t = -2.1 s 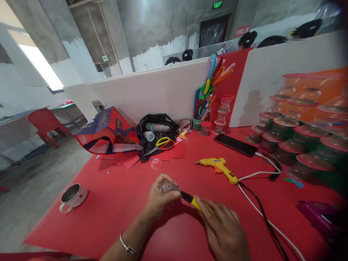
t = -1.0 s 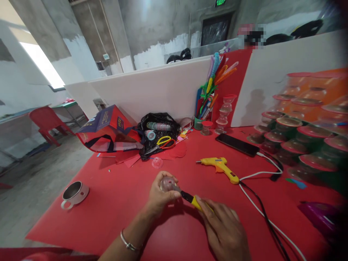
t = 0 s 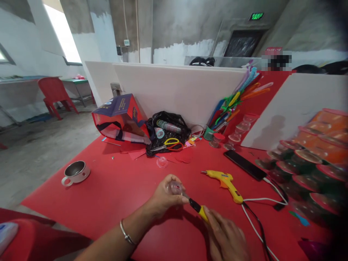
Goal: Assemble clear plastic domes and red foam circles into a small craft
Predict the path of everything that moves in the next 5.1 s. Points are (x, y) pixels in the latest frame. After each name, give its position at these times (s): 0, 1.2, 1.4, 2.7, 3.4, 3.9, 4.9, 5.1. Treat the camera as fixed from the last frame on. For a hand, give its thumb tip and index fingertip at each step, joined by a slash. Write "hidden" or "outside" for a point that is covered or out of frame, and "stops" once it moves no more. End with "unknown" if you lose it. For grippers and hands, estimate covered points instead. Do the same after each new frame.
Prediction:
right hand: (213, 227)/(208, 211) (217, 228)/(215, 213) (216, 229)/(213, 214) (217, 229)/(212, 211) (217, 229)/(212, 213) stops

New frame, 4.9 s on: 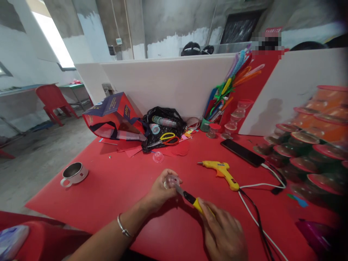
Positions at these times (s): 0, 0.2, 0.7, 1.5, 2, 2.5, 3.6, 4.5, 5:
left hand: (185, 191)/(176, 179) (183, 190)/(175, 179) (183, 191)/(175, 180) (184, 191)/(177, 180) (185, 193)/(176, 179) (184, 193)/(177, 172) (185, 191)/(178, 177) stops

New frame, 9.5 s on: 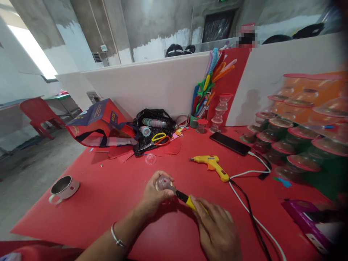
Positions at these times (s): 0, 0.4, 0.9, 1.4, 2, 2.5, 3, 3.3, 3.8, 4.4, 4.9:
yellow and black utility knife: (190, 202) (192, 202) (194, 201) (192, 201) (191, 201) (191, 201) (191, 201) (191, 202) (191, 201) (189, 193) (191, 192)
left hand: (174, 193)/(169, 181) (175, 195)/(169, 179) (172, 186)/(171, 177) (177, 194)/(170, 176) (176, 193)/(170, 177) (176, 192)/(171, 179) (176, 193)/(171, 180) (177, 193)/(170, 181) (175, 193)/(169, 183) (173, 188)/(167, 179) (176, 189)/(170, 180)
right hand: (204, 211)/(192, 201) (204, 211)/(194, 200) (206, 211)/(195, 197) (205, 212)/(193, 199) (205, 212)/(193, 199) (204, 212)/(193, 200) (204, 212)/(193, 200) (205, 212)/(193, 201) (204, 212)/(191, 198) (193, 198)/(182, 187) (197, 198)/(183, 189)

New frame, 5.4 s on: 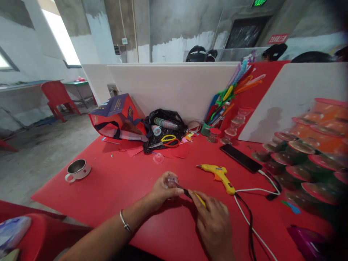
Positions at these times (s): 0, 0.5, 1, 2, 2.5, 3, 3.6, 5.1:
left hand: (185, 191)/(177, 182) (185, 191)/(177, 184) (186, 192)/(177, 184) (186, 193)/(177, 185) (185, 192)/(177, 183) (185, 193)/(177, 184) (186, 193)/(177, 186) (184, 190)/(176, 170)

